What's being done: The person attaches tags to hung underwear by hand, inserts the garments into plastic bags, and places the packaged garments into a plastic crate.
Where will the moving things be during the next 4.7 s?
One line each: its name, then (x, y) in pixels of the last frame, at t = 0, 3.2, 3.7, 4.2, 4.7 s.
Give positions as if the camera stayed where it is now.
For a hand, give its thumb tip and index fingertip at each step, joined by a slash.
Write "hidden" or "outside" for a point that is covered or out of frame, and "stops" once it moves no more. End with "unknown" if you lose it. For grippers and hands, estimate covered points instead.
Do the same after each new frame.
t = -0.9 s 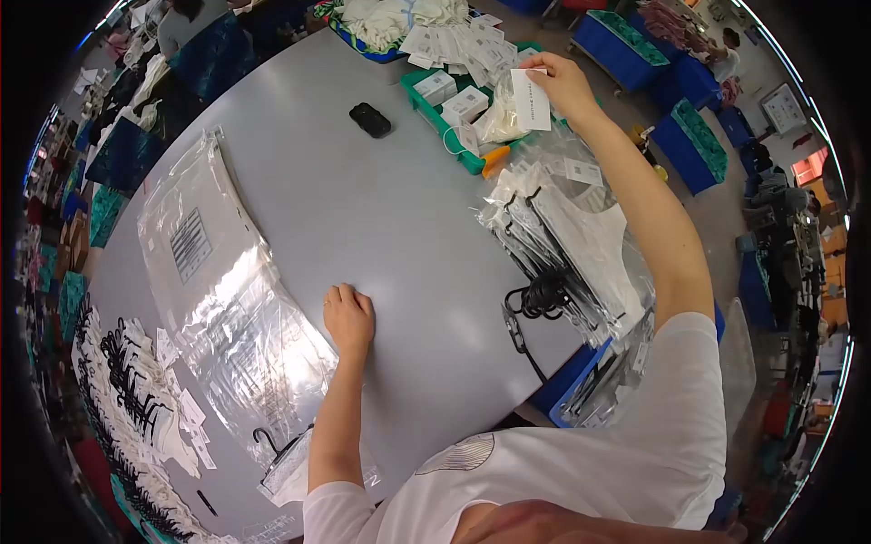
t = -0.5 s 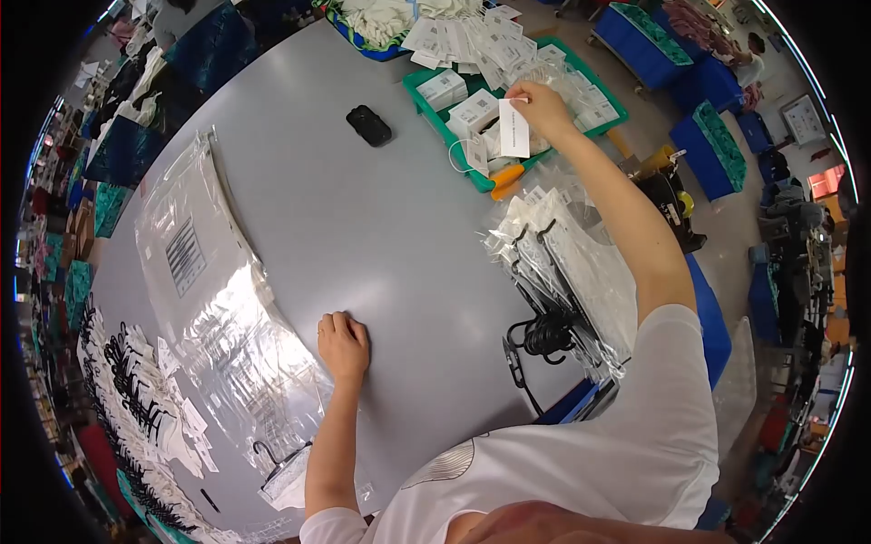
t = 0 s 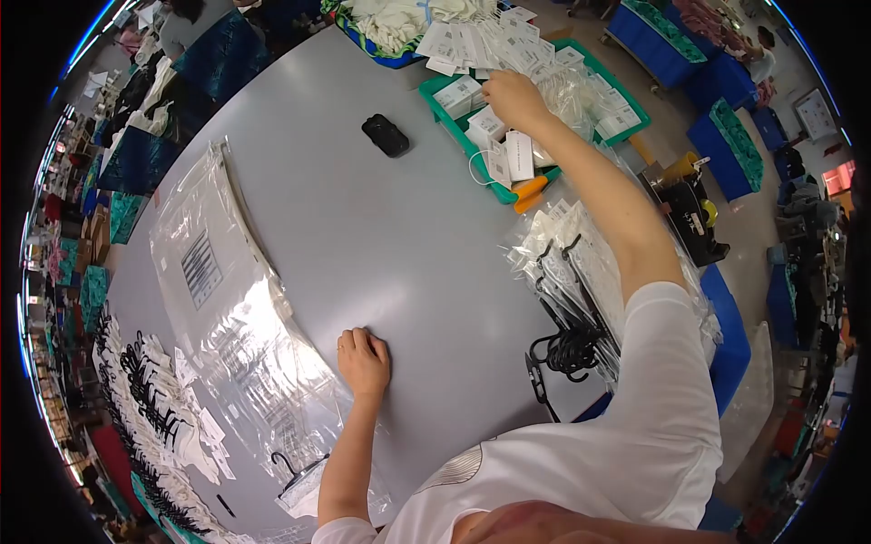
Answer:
right hand: (477, 94)/(472, 89) (476, 83)/(476, 85) (476, 77)/(477, 82) (465, 68)/(469, 75) (469, 86)/(478, 83)

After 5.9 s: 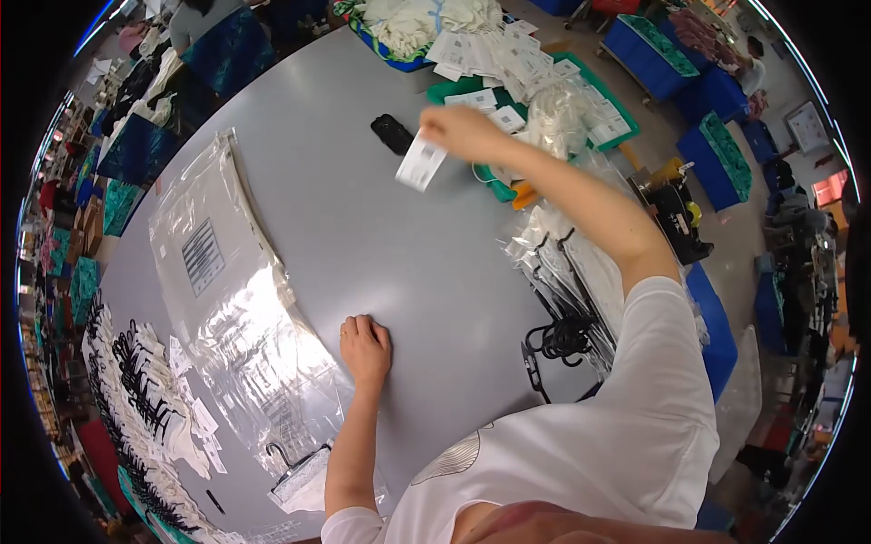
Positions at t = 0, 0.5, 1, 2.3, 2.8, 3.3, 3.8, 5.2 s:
white barcode hang tag: (422, 162) (445, 319) (445, 319) (450, 426) (403, 511) (409, 530) (377, 543) (345, 522)
thin white tag string: hidden hidden hidden (462, 390) (401, 476) (387, 492) (382, 528) (354, 518)
left hand: (358, 321)/(355, 320) (354, 318)/(353, 316) (355, 320)/(352, 319) (421, 433)/(417, 423) (382, 515)/(381, 509) (386, 529)/(383, 525) (356, 539)/(349, 535) (342, 523)/(336, 525)
right hand: (413, 136)/(417, 136) (579, 86)/(577, 87) (538, 107)/(541, 107) (461, 397)/(473, 403) (415, 472)/(406, 471) (391, 514)/(372, 516) (384, 530)/(380, 528) (351, 519)/(350, 519)

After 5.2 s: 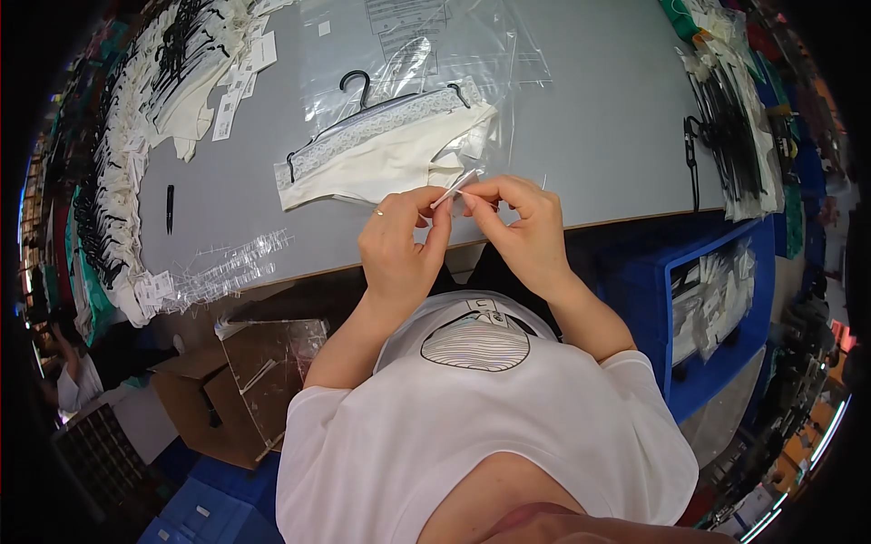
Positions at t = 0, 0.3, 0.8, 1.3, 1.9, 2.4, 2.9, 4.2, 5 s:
white barcode hang tag: (457, 186) (461, 185) (480, 224) (529, 217) (524, 170) (518, 164) hidden (490, 178) (486, 179)
thin white tag string: (470, 194) (466, 198) (494, 193) (496, 159) (497, 122) (510, 199) (509, 206) (508, 223) (507, 223)
white lace underwear on black hanger: (385, 151) (385, 151) (385, 151) (385, 151) (385, 151) (373, 157) (372, 156) (364, 159) (364, 159)
left hand: (427, 212)/(429, 193) (435, 206)/(441, 190) (448, 206)/(456, 194) (447, 147)/(449, 136) (466, 130)/(468, 114) (445, 126)/(451, 113) (443, 132)/(455, 118) (430, 135)/(444, 118) (436, 135)/(447, 120)
right hand: (458, 200)/(454, 200) (457, 198)/(456, 199) (470, 197)/(472, 185) (520, 170)/(520, 160) (494, 128)/(481, 120) (494, 133)/(484, 126) (484, 142)/(473, 130) (469, 142)/(469, 127) (463, 138)/(465, 128)

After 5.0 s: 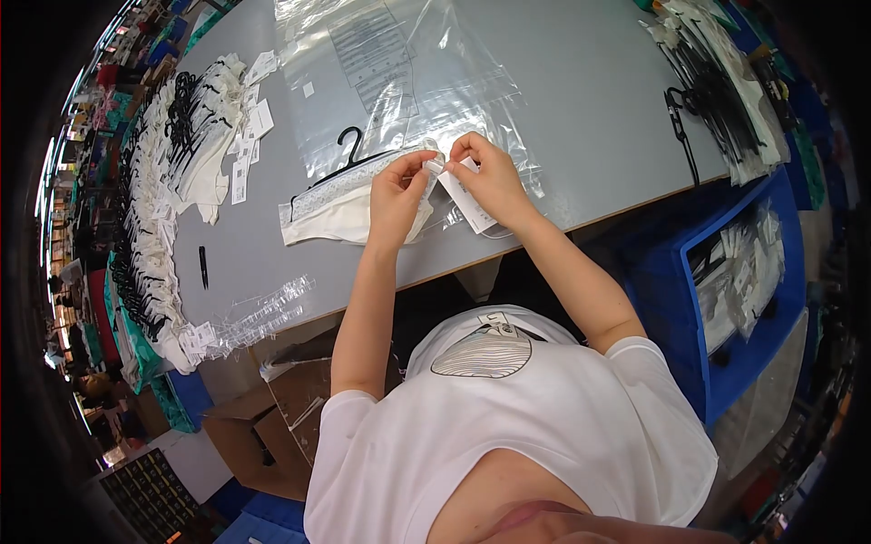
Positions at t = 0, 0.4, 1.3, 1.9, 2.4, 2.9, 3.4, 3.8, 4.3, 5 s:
white barcode hang tag: (468, 199) (460, 192) (464, 190) (456, 182) (447, 171) (443, 168) (434, 182) (446, 192) (446, 201) (456, 204)
thin white tag string: (495, 237) (486, 234) (484, 232) (422, 164) (427, 143) (430, 142) (413, 154) (428, 170) (430, 187) (426, 181)
left hand: (412, 168)/(421, 153) (416, 156)/(421, 152) (413, 160)/(416, 156) (345, 135)/(352, 130) (370, 142)/(372, 131) (333, 151)/(332, 145) (378, 168)/(378, 159) (406, 178)/(406, 169) (407, 200)/(410, 187) (407, 195)/(407, 183)
right hand: (438, 166)/(439, 156) (430, 163)/(433, 153) (435, 165)/(437, 153) (475, 184)/(466, 168) (451, 159)/(449, 154) (484, 147)/(478, 141) (437, 162)/(418, 160) (423, 174)/(425, 159) (418, 194)/(428, 176) (420, 191)/(408, 184)

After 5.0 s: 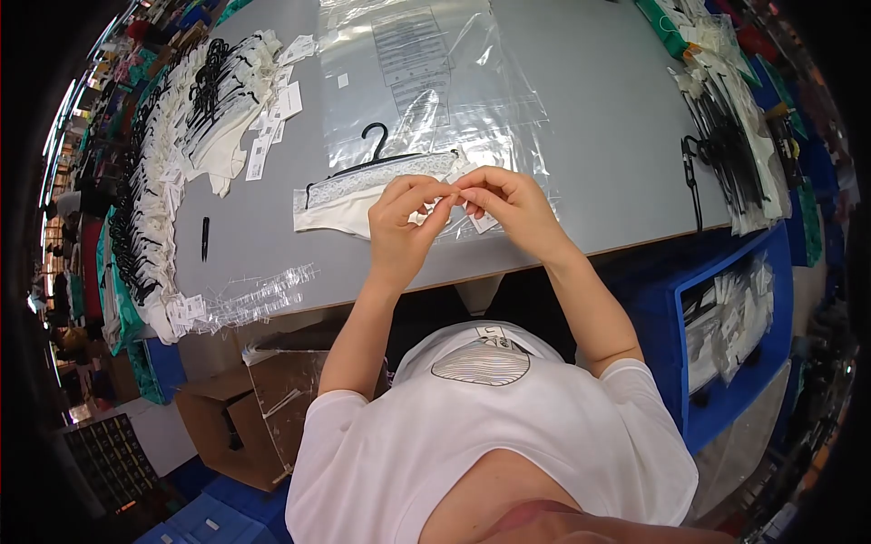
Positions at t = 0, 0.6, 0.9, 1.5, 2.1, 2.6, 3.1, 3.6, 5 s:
white barcode hang tag: (482, 218) (466, 210) (463, 207) (470, 212) (481, 220) (490, 225) (488, 229) (482, 227) (492, 228)
thin white tag string: (457, 192) (457, 185) (462, 180) (470, 170) (479, 180) (467, 199) stops
right hand: (450, 200)/(440, 192) (457, 194)/(449, 197) (459, 194)/(453, 197) (462, 182)/(454, 181) (466, 183)/(464, 182) (454, 201)/(456, 191) (457, 205)/(466, 193) (454, 209)/(461, 195) (456, 202)/(465, 190)

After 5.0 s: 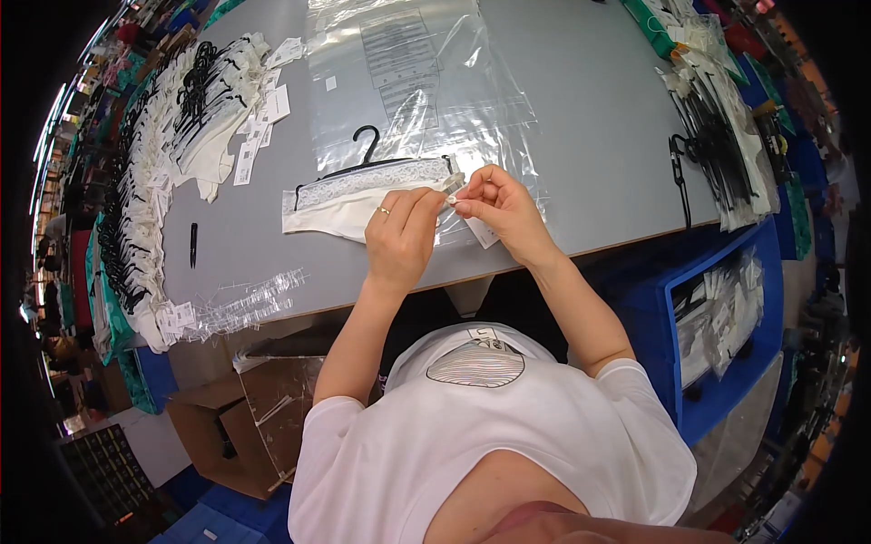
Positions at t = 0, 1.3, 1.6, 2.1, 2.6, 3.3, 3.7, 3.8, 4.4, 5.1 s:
white barcode hang tag: (483, 228) (491, 208) (468, 193) (508, 181) outside stops
thin white tag string: (452, 200) (468, 178) (490, 165) (537, 136) hidden hidden hidden hidden hidden hidden
white lace underwear on black hanger: (367, 200) (386, 196) (368, 173) (446, 79) outside outside stops
left hand: (421, 203)/(427, 190) (318, 188)/(318, 174) (291, 183)/(290, 152) (292, 207)/(273, 180) (319, 228)/(311, 210) (314, 230)/(308, 220) (318, 227)/(313, 224) (319, 226)/(314, 223) (317, 228)/(313, 225) (237, 170)/(236, 157)
right hand: (447, 203)/(456, 191) (491, 190)/(492, 178) (483, 144)/(474, 114) (529, 50)/(523, 61) outside outside outside outside outside (548, 128)/(551, 108)

